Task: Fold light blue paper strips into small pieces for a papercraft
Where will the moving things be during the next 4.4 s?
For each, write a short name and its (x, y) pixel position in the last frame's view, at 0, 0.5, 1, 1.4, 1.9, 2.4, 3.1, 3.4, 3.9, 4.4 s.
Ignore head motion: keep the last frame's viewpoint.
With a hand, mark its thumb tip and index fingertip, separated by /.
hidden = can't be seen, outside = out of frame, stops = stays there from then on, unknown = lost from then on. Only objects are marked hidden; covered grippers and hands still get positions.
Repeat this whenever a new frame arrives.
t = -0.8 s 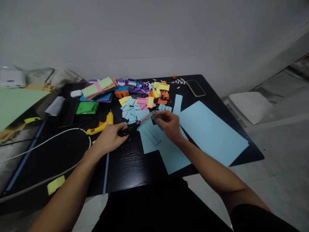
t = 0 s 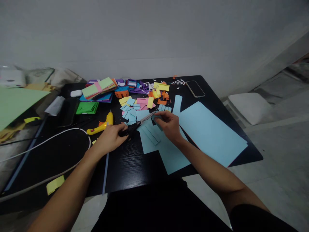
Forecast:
light blue paper strip: (154, 119) (154, 118) (154, 120) (154, 120) (153, 119) (156, 123) (144, 127) (140, 126) (137, 132) (139, 131)
left hand: (130, 135)/(124, 136) (130, 133)/(122, 135) (130, 134)/(126, 136) (131, 134)/(126, 136) (132, 130)/(121, 134) (133, 130)/(126, 130) (131, 131)/(127, 125) (138, 130)/(138, 127) (138, 126)/(132, 132) (143, 133)/(139, 136)
right hand: (155, 118)/(155, 115) (154, 118)/(154, 116) (153, 119)/(154, 118) (153, 119)/(154, 118) (153, 119)/(153, 118) (153, 119)/(155, 115) (149, 120)/(152, 119) (148, 123)/(151, 117) (138, 141)/(144, 139) (139, 136)/(144, 137)

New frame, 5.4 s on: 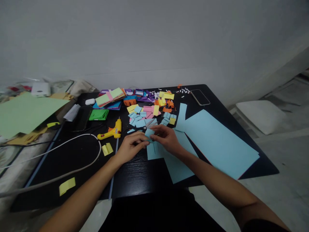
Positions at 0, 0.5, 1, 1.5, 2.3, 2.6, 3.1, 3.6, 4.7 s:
light blue paper strip: (149, 134) (149, 142) (149, 137) (148, 137) (147, 138) (148, 138) (148, 140) stops
left hand: (148, 142)/(150, 144) (153, 148)/(151, 147) (151, 142)/(147, 149) (147, 138)/(142, 135) (145, 138)/(146, 135) (146, 138)/(145, 135) (146, 138)/(147, 136) (147, 138)/(147, 136) (146, 137)/(146, 138)
right hand: (149, 137)/(149, 129) (149, 138)/(153, 134) (149, 138)/(151, 133) (151, 135)/(149, 134) (148, 139)/(149, 135) (149, 138)/(149, 134) (148, 139)/(149, 133) (147, 139)/(149, 137) (148, 139)/(146, 135)

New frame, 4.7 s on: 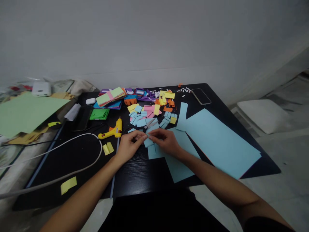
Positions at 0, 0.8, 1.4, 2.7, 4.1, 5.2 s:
light blue paper strip: (148, 140) (148, 139) (148, 141) (147, 135) (149, 134) (146, 143)
left hand: (147, 136)/(147, 138) (147, 137)/(147, 133) (148, 136)/(147, 137) (143, 132)/(142, 134) (144, 134)/(143, 135) (147, 137)/(146, 140)
right hand: (149, 138)/(147, 134) (149, 137)/(150, 133) (148, 138)/(148, 136) (150, 135)/(155, 131) (152, 131)/(153, 134) (147, 140)/(149, 142)

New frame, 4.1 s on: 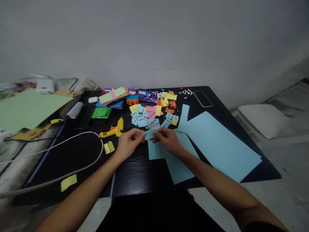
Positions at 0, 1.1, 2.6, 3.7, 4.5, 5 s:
light blue paper strip: (150, 135) (147, 143) (147, 140) (148, 135) (149, 138) (148, 139)
left hand: (146, 134)/(145, 135) (148, 137)/(147, 140) (145, 134)/(144, 136) (145, 137)/(147, 133) (145, 138)/(151, 139) (147, 138)/(152, 137)
right hand: (153, 132)/(154, 135) (148, 141)/(150, 143) (151, 139)/(153, 141) (150, 139)/(149, 130) (151, 136)/(151, 136) (149, 137)/(150, 135)

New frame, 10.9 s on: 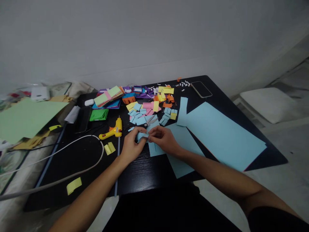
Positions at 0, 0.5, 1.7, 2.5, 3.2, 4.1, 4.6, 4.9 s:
light blue paper strip: (143, 136) (144, 136) (144, 135) (146, 136) (144, 133) (146, 129) stops
left hand: (144, 136)/(146, 132) (146, 137)/(147, 130) (148, 139)/(147, 130) (150, 139)/(149, 131) (148, 137)/(146, 126) (147, 134)/(140, 127) (149, 135)/(147, 139) (147, 135)/(144, 141)
right hand: (146, 138)/(149, 134) (148, 136)/(150, 133) (153, 132)/(154, 130) (153, 139)/(147, 136) (148, 138)/(150, 134) (148, 133)/(151, 131) (149, 134)/(149, 132) (150, 133)/(149, 133)

